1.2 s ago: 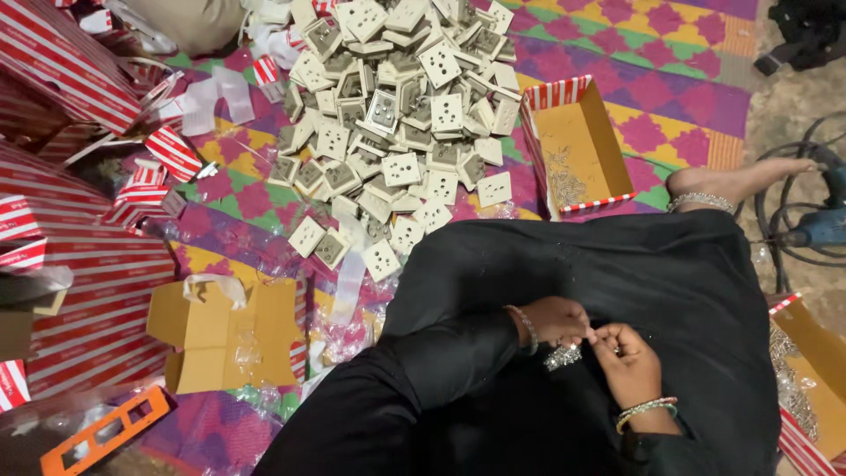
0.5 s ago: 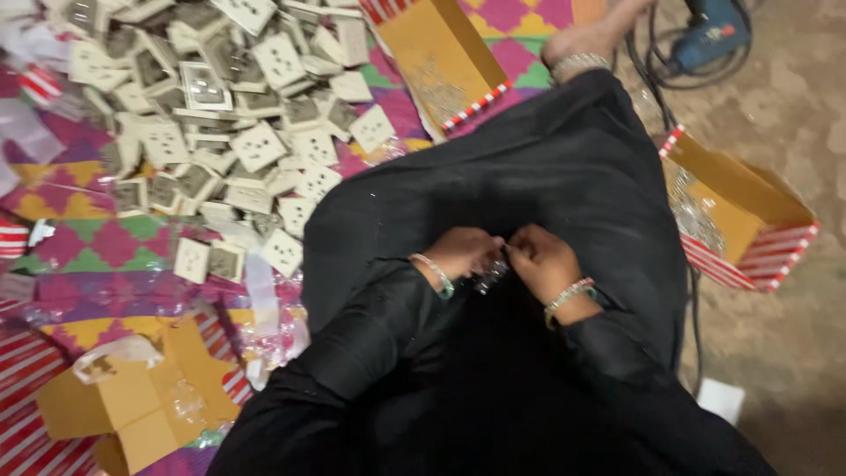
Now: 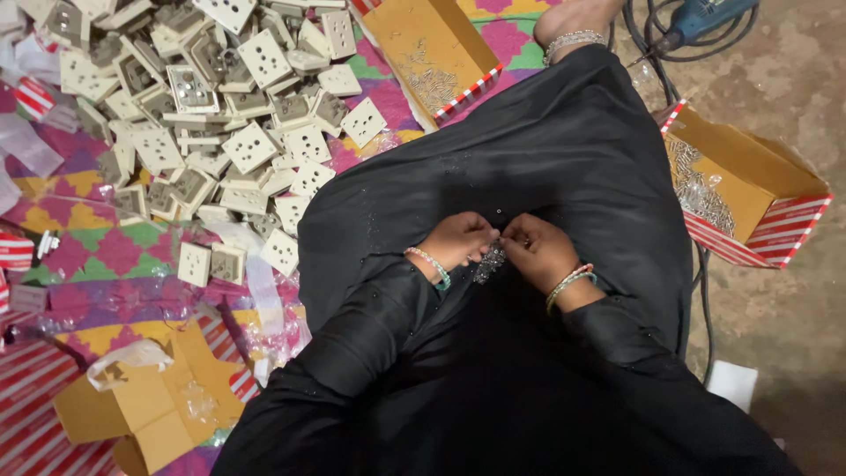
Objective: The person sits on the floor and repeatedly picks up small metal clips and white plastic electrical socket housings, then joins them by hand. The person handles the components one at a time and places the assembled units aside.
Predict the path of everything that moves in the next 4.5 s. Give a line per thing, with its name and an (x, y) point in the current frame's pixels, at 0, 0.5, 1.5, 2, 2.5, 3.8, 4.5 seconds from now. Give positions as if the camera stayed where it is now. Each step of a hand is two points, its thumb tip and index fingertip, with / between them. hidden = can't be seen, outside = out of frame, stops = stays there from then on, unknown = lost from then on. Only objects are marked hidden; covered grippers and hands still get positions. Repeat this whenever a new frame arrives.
bunch of small metal clips: (486, 263) (473, 253) (476, 238) (478, 231) (475, 255) (483, 265) (487, 269)
left hand: (492, 230)/(490, 239) (489, 228)/(489, 240) (491, 222)/(491, 234) (484, 200)/(493, 217) (488, 216)/(500, 230) (494, 243)/(493, 248) (495, 242)/(494, 249)
right hand: (504, 242)/(509, 239) (608, 207)/(597, 196) (448, 26)/(456, 11) (505, 232)/(502, 215) (485, 260)/(481, 248) (500, 253)/(503, 246) (502, 248)/(507, 242)

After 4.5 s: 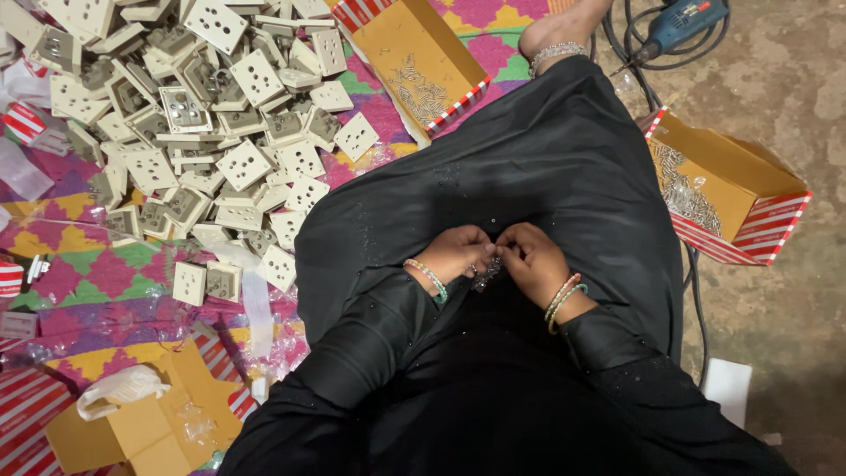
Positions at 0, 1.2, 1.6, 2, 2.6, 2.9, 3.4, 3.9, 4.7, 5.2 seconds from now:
left hand: (491, 243)/(490, 250) (493, 251)/(492, 252) (493, 245)/(487, 255) (493, 247)/(488, 257) (484, 223)/(498, 239) (486, 232)/(493, 250) (487, 245)/(486, 253) stops

